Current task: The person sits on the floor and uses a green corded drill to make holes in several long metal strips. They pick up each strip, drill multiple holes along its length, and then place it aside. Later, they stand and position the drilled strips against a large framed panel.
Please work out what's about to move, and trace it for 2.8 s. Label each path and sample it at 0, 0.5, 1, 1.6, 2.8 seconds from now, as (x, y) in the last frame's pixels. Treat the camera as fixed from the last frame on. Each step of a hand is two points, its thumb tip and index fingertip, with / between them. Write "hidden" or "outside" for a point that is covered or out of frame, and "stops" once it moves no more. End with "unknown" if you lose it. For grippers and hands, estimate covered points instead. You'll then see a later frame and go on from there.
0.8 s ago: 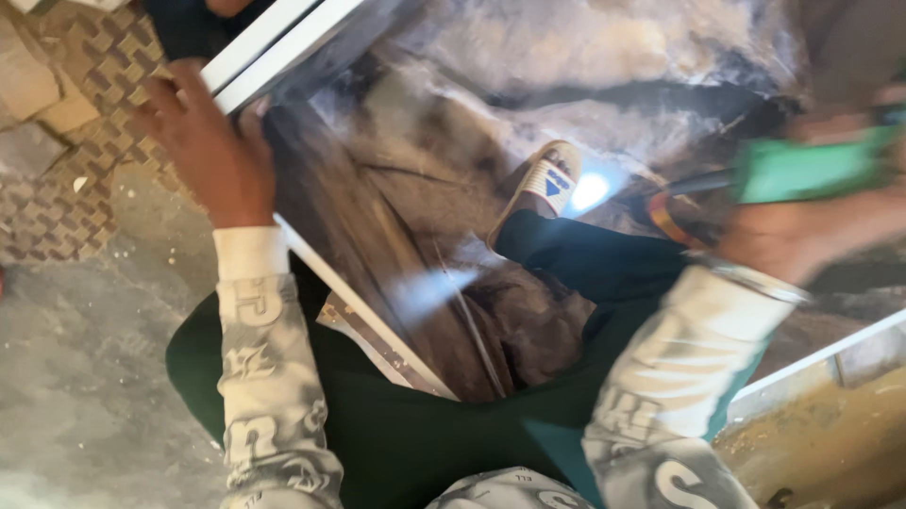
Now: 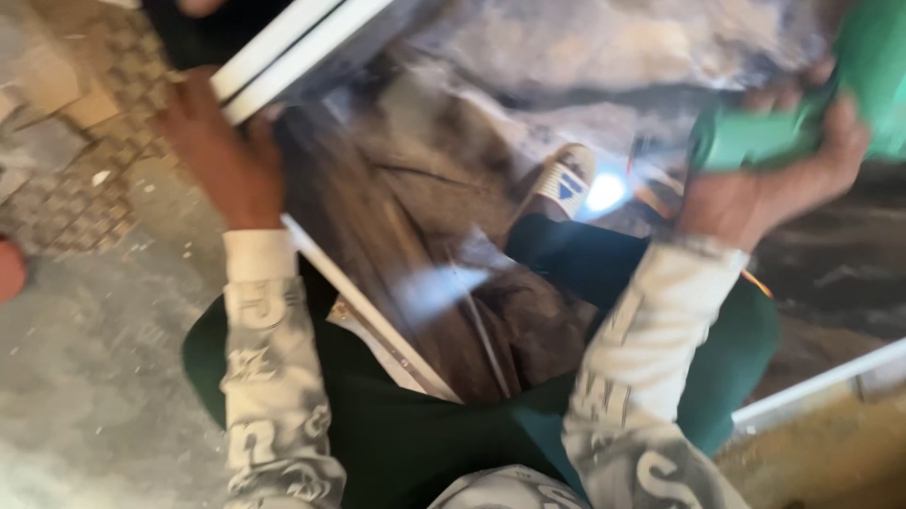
green corded drill: (849, 99) hidden hidden (656, 133) hidden
left hand: (266, 116)/(216, 77) (262, 114)/(209, 71) (264, 115)/(206, 66) (287, 99)/(217, 55) outside

